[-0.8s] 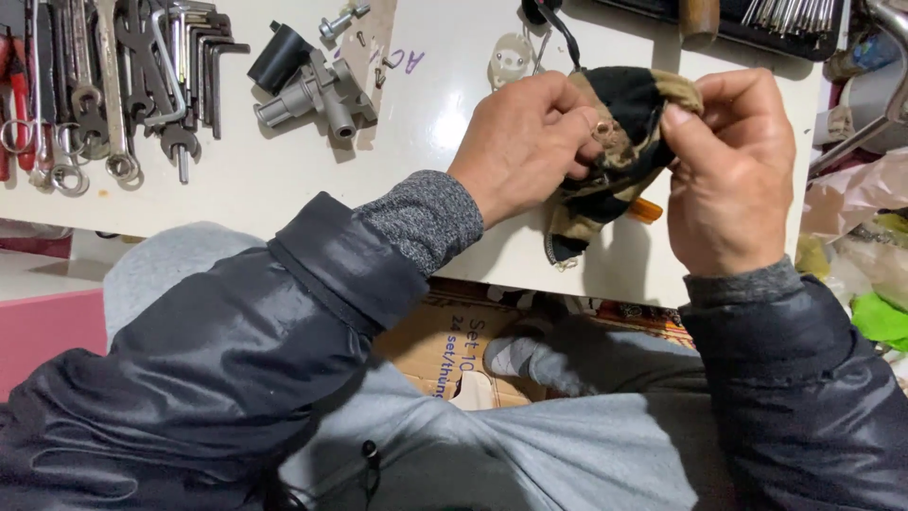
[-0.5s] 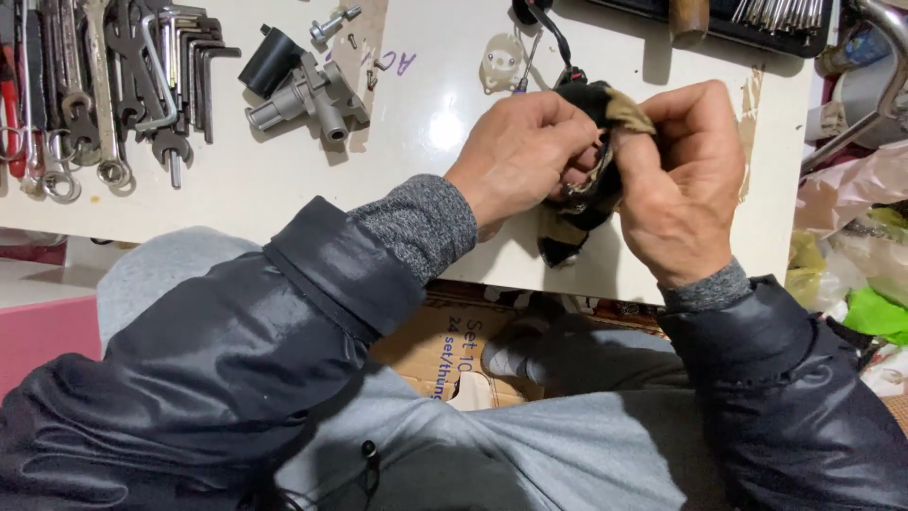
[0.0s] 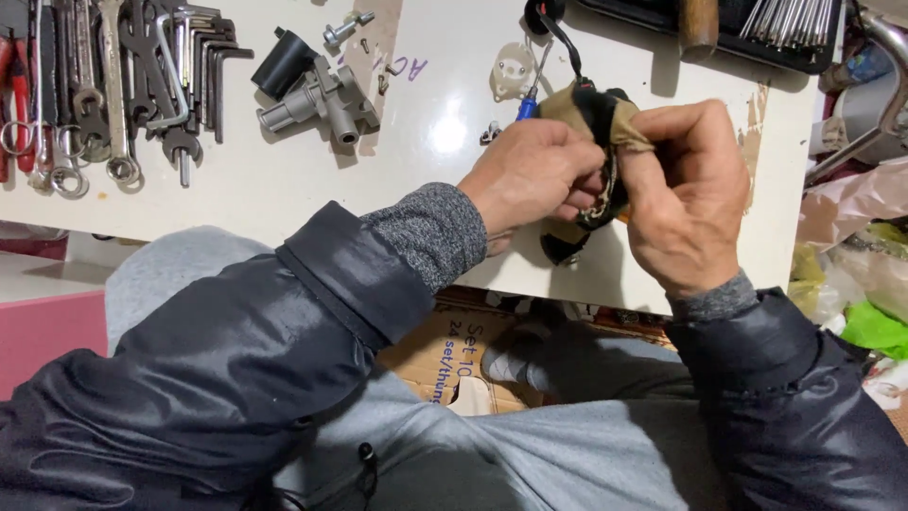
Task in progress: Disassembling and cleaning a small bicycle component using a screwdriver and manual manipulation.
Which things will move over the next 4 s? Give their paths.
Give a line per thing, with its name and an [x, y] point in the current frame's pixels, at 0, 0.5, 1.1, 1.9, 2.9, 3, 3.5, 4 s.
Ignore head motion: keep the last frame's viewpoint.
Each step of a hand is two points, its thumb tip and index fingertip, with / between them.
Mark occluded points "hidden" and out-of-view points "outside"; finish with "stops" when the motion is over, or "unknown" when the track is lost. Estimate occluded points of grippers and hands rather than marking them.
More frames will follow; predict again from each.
camouflage cloth rag: [596, 156] [596, 156] [598, 151] [614, 168] [610, 174] [615, 184] [608, 172] [660, 138]
small copper-coloured metal part: hidden hidden hidden [613, 162] hidden hidden hidden [507, 182]
left hand: [600, 157]/[601, 178] [597, 157]/[598, 169] [607, 145]/[606, 158] [619, 145]/[617, 165] [607, 162]/[606, 163] [616, 156]/[613, 161] [602, 136]/[605, 135] [507, 163]/[513, 168]
right hand: [630, 133]/[643, 131] [624, 142]/[635, 134] [623, 145]/[635, 135] [643, 134]/[668, 121] [628, 144]/[654, 133] [636, 139]/[664, 127] [614, 160]/[624, 144] [740, 80]/[758, 81]

